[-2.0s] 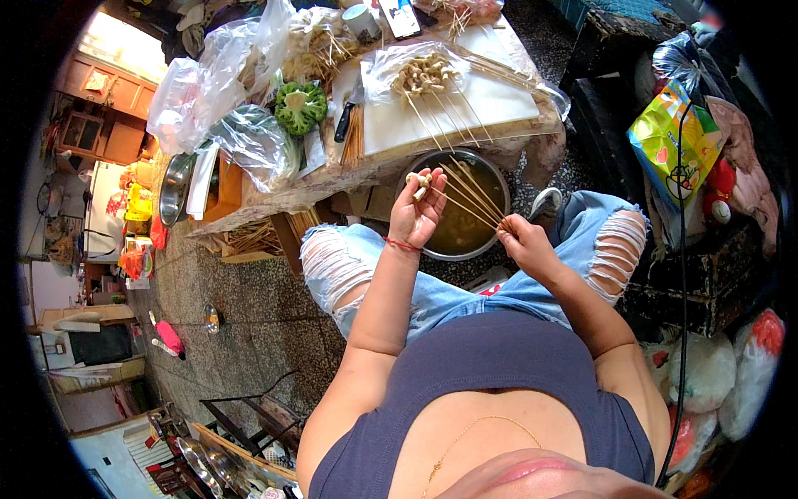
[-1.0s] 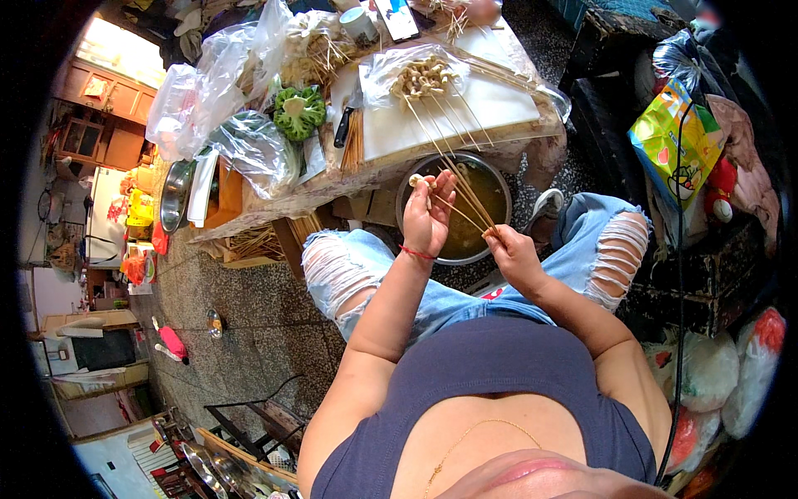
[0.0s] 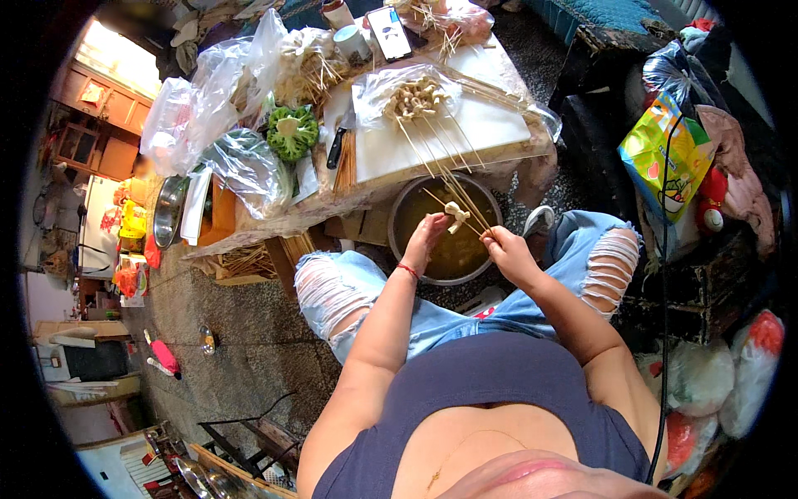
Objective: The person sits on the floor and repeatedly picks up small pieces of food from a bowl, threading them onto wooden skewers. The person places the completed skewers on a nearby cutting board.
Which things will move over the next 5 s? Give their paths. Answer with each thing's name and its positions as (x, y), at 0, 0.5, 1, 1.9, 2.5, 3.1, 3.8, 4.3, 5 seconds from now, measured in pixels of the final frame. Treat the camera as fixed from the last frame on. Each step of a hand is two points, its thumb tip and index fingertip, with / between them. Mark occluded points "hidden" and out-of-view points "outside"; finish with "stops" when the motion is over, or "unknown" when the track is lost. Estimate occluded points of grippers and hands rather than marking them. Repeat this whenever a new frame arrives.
bunch of wooden skewers: (468, 203) (478, 206) (479, 206) (481, 209) (482, 207) (482, 217) (474, 228) (472, 227) (468, 225)
wooden skewer for mushrooms: (456, 216) (463, 216) (463, 212) (465, 216) (465, 215) (473, 229) (467, 238) (466, 236) (460, 234)
pale mushroom piece: (458, 221) (465, 221) (465, 219) (467, 223) (468, 223) (475, 237) (472, 245) (471, 244) (462, 241)
pale mushroom piece: (451, 208) (458, 209) (458, 205) (460, 211) (461, 209) (468, 224) (464, 234) (463, 231) (454, 228)
left hand: (432, 217)/(445, 216) (441, 256)/(444, 248) (436, 241)/(439, 233) (442, 264)/(448, 253) (449, 231)/(444, 234) (431, 209)/(436, 200) (416, 204)/(428, 201) (414, 201)/(428, 197) (425, 205)/(443, 195)
right hand: (487, 240)/(485, 239) (493, 242)/(492, 241) (495, 242)/(492, 240) (498, 245)/(495, 242) (496, 247)/(495, 244) (503, 254)/(503, 251) (500, 259)/(501, 257) (500, 258)/(502, 255) (490, 260)/(491, 257)

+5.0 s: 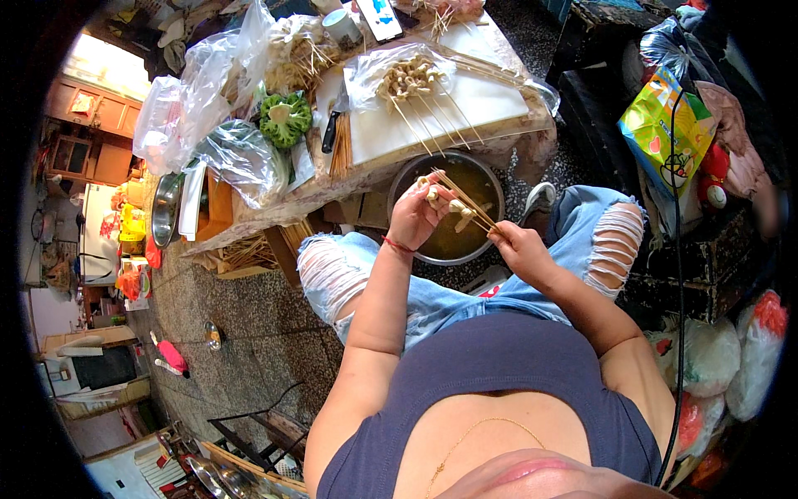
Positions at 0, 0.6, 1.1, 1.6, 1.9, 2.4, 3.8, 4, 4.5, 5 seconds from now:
bunch of wooden skewers: (469, 202) (466, 183) (457, 186) (456, 186) (448, 194) (475, 187) (479, 184) (480, 184) (484, 185) (481, 203)
wooden skewer for mushrooms: (461, 212) (456, 199) (446, 198) (447, 201) (442, 203) (466, 198) (467, 194) (468, 192) (474, 196) (472, 213)
pale mushroom piece: (464, 218) (460, 202) (461, 208) (462, 214) (457, 218) (483, 212) (485, 210) (485, 208) (489, 211) (493, 229)
pale mushroom piece: (455, 206) (450, 191) (451, 197) (452, 203) (449, 209) (474, 202) (476, 199) (477, 196) (481, 200) (482, 217)
pale mushroom piece: (430, 192) (431, 180) (421, 176) (419, 183) (429, 194) (461, 195) (461, 191) (462, 188) (466, 190) (467, 212)
pale mushroom piece: hidden hidden hidden hidden hidden hidden hidden (442, 201) (430, 184) (429, 181)
left hand: (424, 184)/(442, 173) (431, 185)/(456, 176) (431, 188)/(445, 184) (413, 187)/(431, 178) (421, 191)/(434, 190) (447, 236)/(447, 219) (453, 218)/(449, 217) (444, 208)/(440, 208) (429, 190)/(433, 182) (413, 181)/(422, 180)
right hand: (493, 237)/(494, 234) (483, 222)/(481, 221) (476, 229)/(474, 226) (478, 223)/(477, 221) (474, 225)/(477, 226) (500, 219)/(501, 219) (501, 220)/(502, 219) (502, 218)/(503, 218) (508, 221)/(509, 220) (508, 232)/(509, 231)

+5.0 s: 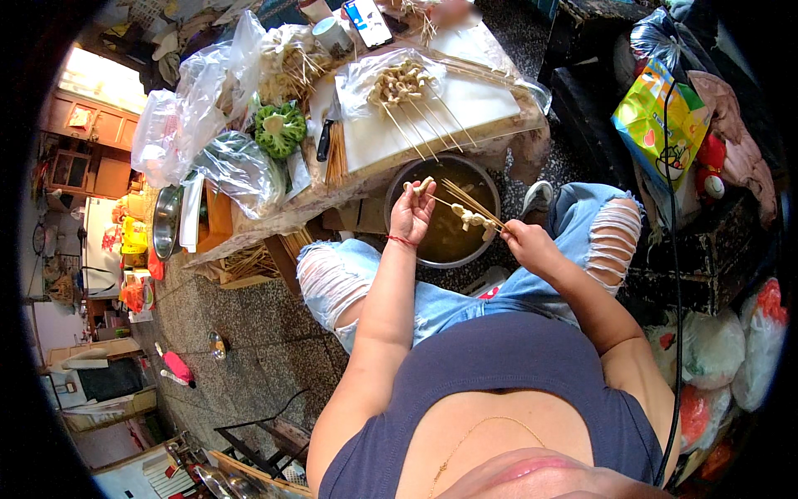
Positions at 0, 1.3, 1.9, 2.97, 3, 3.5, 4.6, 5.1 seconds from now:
bunch of wooden skewers: (476, 206) (464, 201) (458, 189) (457, 93) (456, 92) (441, 91) (464, 94) (470, 97)
wooden skewer for mushrooms: (468, 216) (455, 211) (439, 196) hidden hidden hidden hidden hidden
pale mushroom piece: (489, 231) (473, 225) (450, 202) hidden hidden hidden hidden hidden
pale mushroom piece: (478, 220) (462, 215) (439, 195) hidden hidden hidden hidden hidden
pale mushroom piece: (463, 215) (448, 208) (429, 187) hidden hidden hidden hidden hidden
pale mushroom piece: (424, 186) (430, 190) (410, 175) hidden hidden hidden hidden hidden
left hand: (408, 186)/(417, 185) (422, 187)/(443, 186) (426, 189)/(437, 182) (380, 97)/(379, 91) (376, 92)/(375, 85) (373, 103)/(359, 85) (465, 244)/(467, 233) (458, 242)/(467, 231)
right hand: (504, 233)/(506, 232) (487, 231)/(487, 231) (483, 228)/(482, 227) (451, 116)/(444, 123) (451, 114)/(445, 121) (441, 110)/(437, 117) (482, 125)/(475, 126) (490, 128)/(484, 129)

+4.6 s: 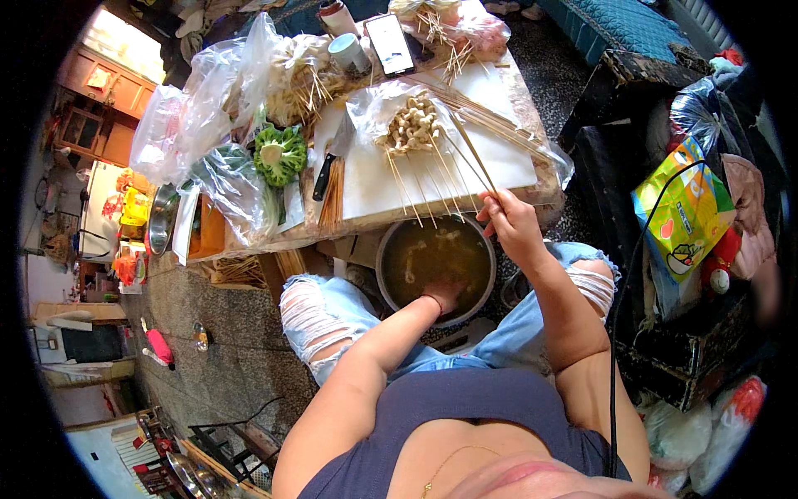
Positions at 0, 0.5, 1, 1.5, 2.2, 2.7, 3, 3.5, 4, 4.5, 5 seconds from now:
bunch of wooden skewers: (475, 158) (481, 164) (500, 160) (500, 159) (486, 159) (495, 180) (470, 233) (458, 263) (459, 269) (462, 274) (455, 275)
wooden skewer for mushrooms: hidden hidden hidden hidden hidden hidden (456, 251) (449, 278) (451, 285) stops
handful of pale mushroom pieces: hidden hidden (430, 271) (421, 268) (426, 260) (422, 267) (418, 263) (412, 270) (417, 268) (412, 265) (408, 266)
left hand: (454, 296)/(458, 283) (447, 295)/(457, 283) (441, 267)/(438, 264) (408, 248)/(423, 255) (424, 247)/(431, 249) (424, 251)/(424, 252) (407, 247)/(422, 244) (405, 256)/(412, 252) (407, 258)/(420, 253) (400, 254)/(419, 246) (400, 256)/(419, 253)
right hand: (487, 200)/(481, 197) (496, 203)/(489, 202) (512, 199)/(506, 196) (512, 198)/(506, 195) (506, 199)/(499, 194) (499, 231)/(489, 231) (485, 275)/(474, 274) (484, 303)/(480, 297) (481, 310)/(477, 303) stops

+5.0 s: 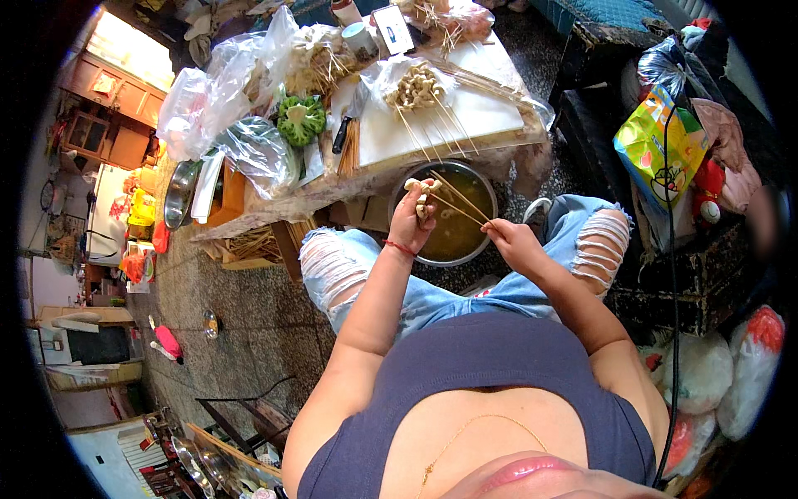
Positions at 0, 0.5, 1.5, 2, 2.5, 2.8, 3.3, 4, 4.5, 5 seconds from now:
bunch of wooden skewers: (463, 200) (464, 195) (458, 181) (437, 193) (456, 192) (474, 202) (467, 206) (467, 203) (467, 205) (467, 212)
wooden skewer for mushrooms: (458, 210) (455, 211) (446, 192) (441, 196) (443, 201) (462, 211) (456, 214) (455, 210) (456, 216) (455, 220)
handful of pale mushroom pieces: (421, 195) (424, 193) (448, 197) (441, 195) (428, 195) (438, 197) (436, 200) (444, 203) (436, 201) (431, 199)
left hand: (414, 184)/(430, 183) (416, 183)/(433, 181) (443, 189)/(460, 188) (445, 195)/(452, 187) (401, 199)/(408, 177) (421, 204)/(420, 178) (410, 187)/(419, 181) (433, 200)/(434, 196) (409, 186)/(418, 187) (391, 176)/(412, 172)
right hand: (489, 231)/(486, 227) (483, 232)/(480, 230) (469, 214)/(469, 213) (471, 217)/(466, 207) (477, 226)/(476, 224) (492, 238)/(491, 236) (489, 239)/(487, 237) (490, 237)/(488, 235) (488, 241)/(486, 239) (488, 244)/(488, 240)

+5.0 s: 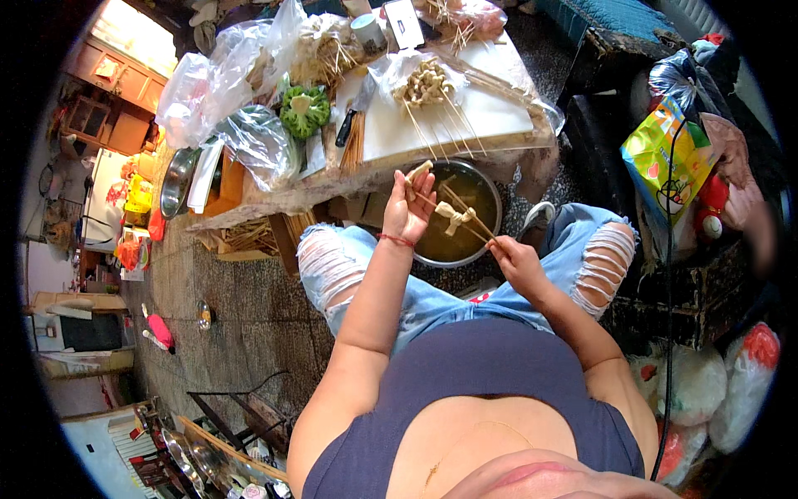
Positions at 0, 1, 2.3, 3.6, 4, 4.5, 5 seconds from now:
bunch of wooden skewers: (473, 215) (471, 209) (464, 186) (448, 184) (461, 179) (469, 182) (484, 186)
wooden skewer for mushrooms: (460, 222) (458, 213) (451, 193) (446, 202) (458, 196) (464, 200) (470, 200)
handful of pale mushroom pieces: (436, 200) (440, 194) (443, 184) (436, 193) (451, 189) (458, 193) (462, 189)
left hand: (396, 173)/(417, 171) (408, 173)/(424, 178) (451, 190)/(467, 197) (403, 170)/(417, 174) (422, 174)/(440, 176) (431, 181)/(444, 176) (420, 178)/(426, 170)
right hand: (493, 249)/(492, 245) (494, 243)/(492, 237) (475, 225)/(473, 222) (467, 224)/(467, 223) (469, 213)/(468, 212) (475, 221)/(469, 222) (484, 220)/(477, 223)

